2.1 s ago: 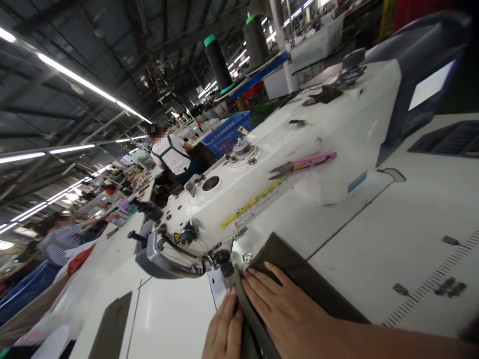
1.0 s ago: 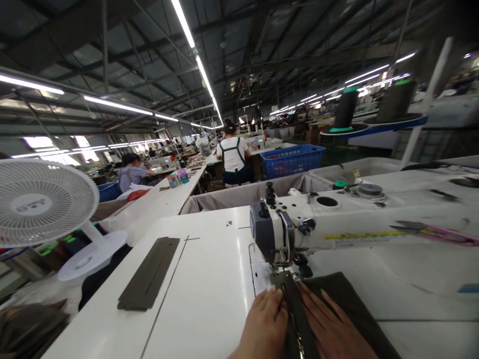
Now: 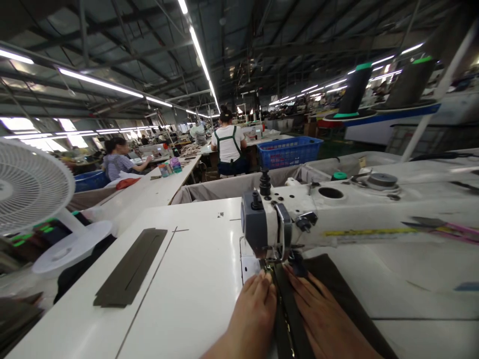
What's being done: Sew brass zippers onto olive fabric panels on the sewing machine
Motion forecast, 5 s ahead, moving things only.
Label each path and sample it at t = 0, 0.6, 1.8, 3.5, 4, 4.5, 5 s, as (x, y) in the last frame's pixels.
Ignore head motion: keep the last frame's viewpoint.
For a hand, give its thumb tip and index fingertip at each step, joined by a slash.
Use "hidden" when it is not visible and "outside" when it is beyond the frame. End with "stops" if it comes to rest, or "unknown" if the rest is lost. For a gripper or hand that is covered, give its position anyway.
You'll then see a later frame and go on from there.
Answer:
olive fabric panel with brass zipper: (314, 304) (311, 307) (320, 313) (305, 276) (299, 285) (305, 285) (305, 285)
left hand: (272, 294)/(277, 285) (275, 293)/(279, 285) (273, 310)/(282, 301) (265, 296)/(272, 276) (268, 311)/(275, 285) (272, 306)/(279, 296) (273, 312)/(281, 301)
right hand: (299, 308)/(275, 278) (295, 306)/(273, 279) outside/(280, 346) unknown

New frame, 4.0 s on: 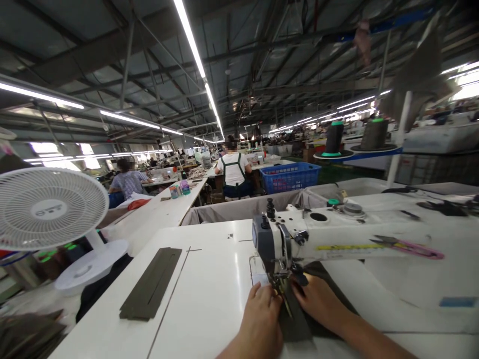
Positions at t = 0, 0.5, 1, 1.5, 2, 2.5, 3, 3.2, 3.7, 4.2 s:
olive fabric panel with brass zipper: (308, 301) (314, 302) (314, 303) (315, 301) (318, 293) (312, 283) (306, 281) stops
left hand: (282, 326)/(287, 301) (285, 320)/(291, 311) (286, 326)/(293, 316) (282, 331)/(290, 315) (287, 312)/(290, 313) (283, 293)/(282, 295) (281, 296)/(283, 298) (280, 291)/(280, 296) stops
right hand: (292, 284)/(290, 291) (291, 280)/(294, 286) (290, 279)/(299, 286) (306, 331)/(291, 318) (307, 321)/(289, 314) (300, 297)/(284, 297) (304, 305)/(285, 299) (300, 296)/(283, 292) (299, 293)/(285, 293) (297, 293)/(282, 287)

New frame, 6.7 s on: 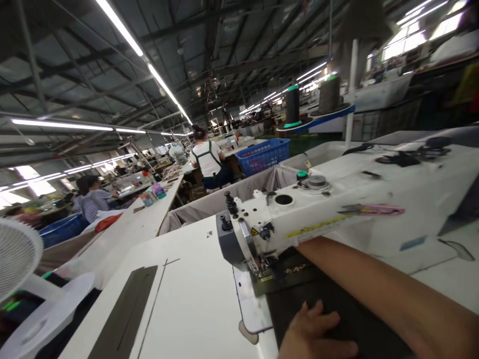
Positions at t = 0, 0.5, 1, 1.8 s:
olive fabric panel with brass zipper: (314, 304) (325, 310) (320, 303) (320, 304)
left hand: outside/(351, 350) (254, 290)/(262, 290) (261, 297)/(267, 295) (263, 290)/(265, 289)

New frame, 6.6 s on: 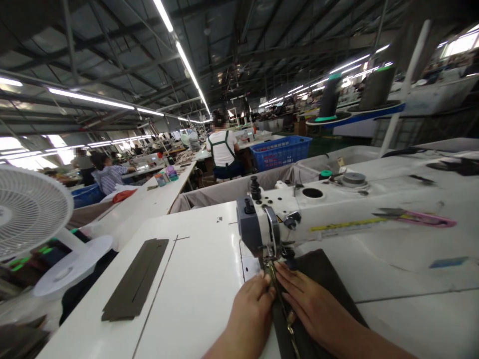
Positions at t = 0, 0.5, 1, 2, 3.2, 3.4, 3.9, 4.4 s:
olive fabric panel with brass zipper: (314, 301) (321, 312) (312, 301) (311, 290) (299, 280) (302, 277) (305, 268) (300, 267)
left hand: (266, 302)/(279, 292) (273, 299)/(282, 296) (273, 300)/(281, 294) (272, 287)/(276, 285) (267, 306)/(277, 287) (271, 306)/(281, 295) (271, 290)/(279, 285) (271, 301)/(275, 293)
right hand: (288, 296)/(273, 277) (290, 290)/(275, 274) (291, 324)/(279, 304) (303, 332)/(281, 319) unknown

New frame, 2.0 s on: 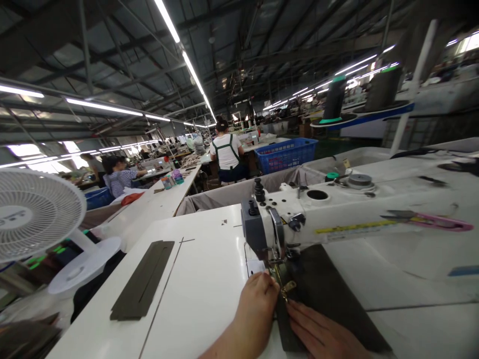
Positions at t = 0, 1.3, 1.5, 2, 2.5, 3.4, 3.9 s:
olive fabric panel with brass zipper: (318, 294) (305, 283) (309, 281) (311, 272) (306, 271) (301, 264) (300, 264)
left hand: (277, 290)/(282, 288) (272, 309)/(283, 291) (277, 310)/(287, 298) (277, 293)/(285, 289) (276, 304)/(281, 296) (274, 281)/(274, 283) (274, 279)/(272, 283)

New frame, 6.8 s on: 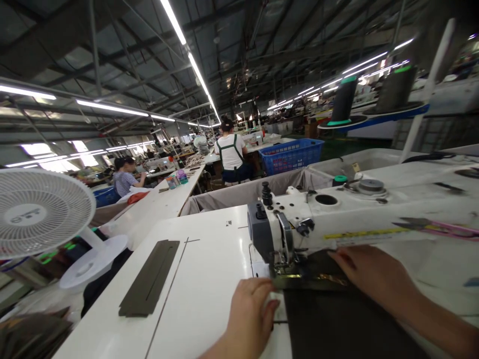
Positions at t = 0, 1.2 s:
olive fabric panel with brass zipper: (329, 309) (340, 309)
left hand: (277, 303)/(284, 292) (277, 277)/(281, 282)
right hand: (322, 263)/(331, 274) (293, 277)/(278, 275)

